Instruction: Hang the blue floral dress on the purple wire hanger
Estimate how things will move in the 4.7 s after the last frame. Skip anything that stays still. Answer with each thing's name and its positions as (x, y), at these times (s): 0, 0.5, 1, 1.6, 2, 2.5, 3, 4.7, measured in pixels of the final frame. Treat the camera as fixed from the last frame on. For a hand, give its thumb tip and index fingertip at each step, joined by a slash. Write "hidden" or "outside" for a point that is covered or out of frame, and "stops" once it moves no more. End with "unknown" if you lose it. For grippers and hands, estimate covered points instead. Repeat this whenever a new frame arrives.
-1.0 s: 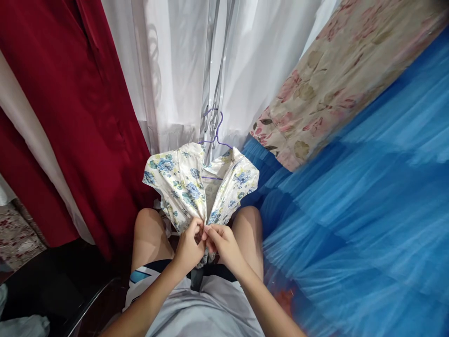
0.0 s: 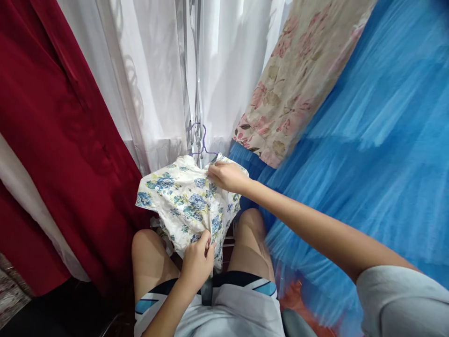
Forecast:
blue floral dress: (195, 208) (198, 204) (204, 209) (189, 206) (201, 210) (206, 208) (209, 220) (238, 256)
left hand: (212, 245)/(211, 250) (214, 240)/(217, 242) (207, 165)/(206, 173) (123, 176)/(132, 180) (155, 178)/(149, 178) (155, 184)/(160, 175) (193, 222)/(197, 221) (164, 218)/(168, 219)
right hand: (209, 175)/(213, 177) (213, 157)/(214, 166) (211, 170)/(209, 178) (203, 207)/(206, 218) (217, 219)/(223, 230) (210, 228)/(211, 241) (201, 261)/(202, 272) (272, 238)/(280, 246)

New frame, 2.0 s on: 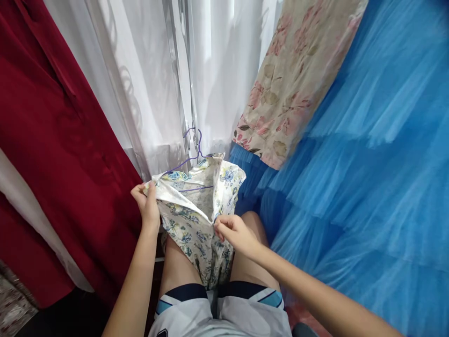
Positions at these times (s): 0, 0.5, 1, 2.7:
blue floral dress: (199, 217) (204, 215) (208, 228) (237, 268)
left hand: (151, 186)/(146, 185) (152, 191)/(157, 182) (191, 230)/(196, 229) (160, 227)/(165, 228)
right hand: (215, 227)/(221, 239) (208, 237)/(209, 251) (199, 273)/(200, 285) (273, 249)/(283, 256)

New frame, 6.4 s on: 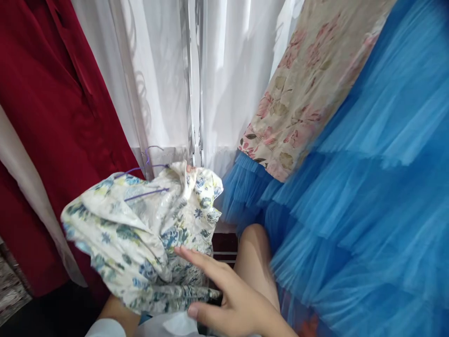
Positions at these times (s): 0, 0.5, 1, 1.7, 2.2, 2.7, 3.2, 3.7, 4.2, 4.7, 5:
blue floral dress: hidden (187, 227) (184, 224) (189, 221) (190, 211) (191, 208) (185, 215) (189, 209) (197, 212) (204, 212) (206, 241)
right hand: (189, 321)/(181, 250) (198, 270)/(187, 264) (203, 243)/(207, 234) (221, 239)/(222, 250) (207, 250)/(208, 260) (205, 240)/(205, 255) (201, 192)/(197, 197) (201, 178)/(196, 185) (199, 186)/(199, 197) (207, 218)/(205, 227) (214, 249)/(212, 242)

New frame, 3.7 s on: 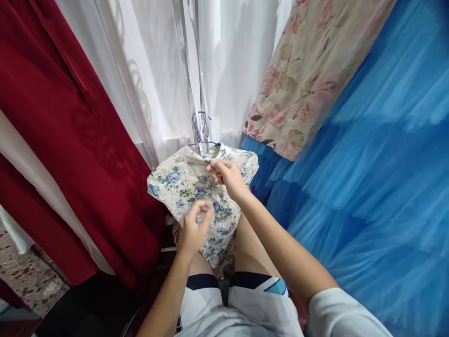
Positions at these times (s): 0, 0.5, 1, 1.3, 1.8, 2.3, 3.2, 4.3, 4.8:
blue floral dress: (203, 197) (212, 198) (217, 199) (222, 226) (247, 243) (233, 205) (213, 191) (200, 205) (155, 260)
purple wire hanger: (201, 142) (201, 142) (201, 142) (201, 142) (201, 142) (201, 142) (198, 144) (188, 174) (181, 193)
left hand: (209, 210)/(210, 206) (191, 154)/(193, 158) (172, 191)/(171, 198) (210, 193)/(211, 198) (239, 247)/(236, 252) (213, 216)/(212, 221) (164, 153)/(169, 150) unknown
right hand: (212, 165)/(208, 172) (210, 173)/(212, 184) (220, 204)/(219, 212) (230, 232)/(227, 226) (247, 211)/(248, 220) (237, 149)/(239, 151) (227, 154)/(224, 159) (232, 175)/(226, 188) (218, 222)/(214, 190)

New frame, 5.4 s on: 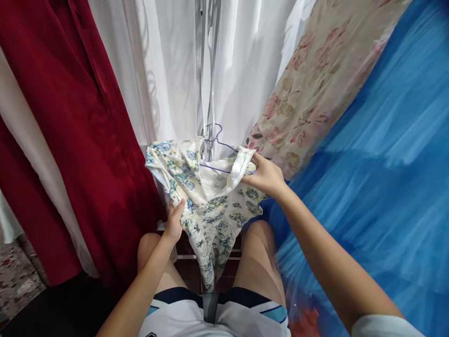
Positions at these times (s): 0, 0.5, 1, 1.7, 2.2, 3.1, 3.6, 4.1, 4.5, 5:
blue floral dress: (207, 204) (208, 215) (211, 211) (212, 206) (208, 208) (210, 200) (220, 213) (234, 209) (236, 225) (224, 241)
purple wire hanger: (217, 150) (216, 160) stops
left hand: (182, 200)/(184, 190) (202, 254)/(199, 232) (214, 260)/(206, 232) (217, 253)/(217, 258) (224, 269)/(226, 274) (175, 147)/(177, 149) (189, 195)/(191, 197) (239, 207)/(243, 207) (235, 202)/(241, 208) (191, 221)/(186, 225)
right hand: (241, 177)/(244, 158) (238, 209)/(238, 193) (222, 241)/(229, 257) (220, 247)/(229, 260) (221, 168)/(227, 176) (226, 190)/(225, 197) (235, 222)/(241, 228) (227, 214)/(221, 203) (229, 223)/(232, 223) (257, 211)/(259, 215)

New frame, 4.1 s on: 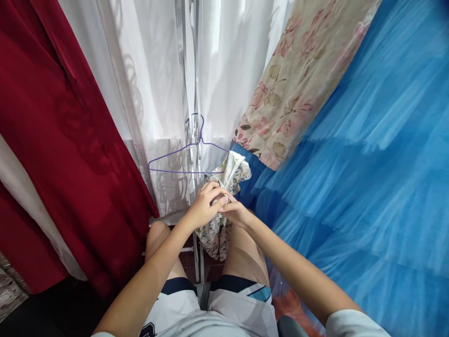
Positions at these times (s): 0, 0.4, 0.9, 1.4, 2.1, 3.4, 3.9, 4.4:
blue floral dress: (222, 201) (225, 217) (213, 234) (188, 208) (193, 214) (205, 207) (206, 205) (206, 203)
purple wire hanger: (198, 154) (198, 154) (198, 154) (198, 154) (200, 161) (201, 144) (201, 141) (202, 139)
left hand: (226, 199)/(230, 199) (223, 195)/(230, 199) (180, 217)/(175, 221) (146, 167)/(152, 169) (163, 166)/(167, 158) (152, 163)/(156, 159) unknown
right hand: (216, 207)/(209, 196) (218, 216)/(220, 216) (244, 202)/(247, 206) (224, 175)/(218, 172) (226, 192)/(220, 192) unknown

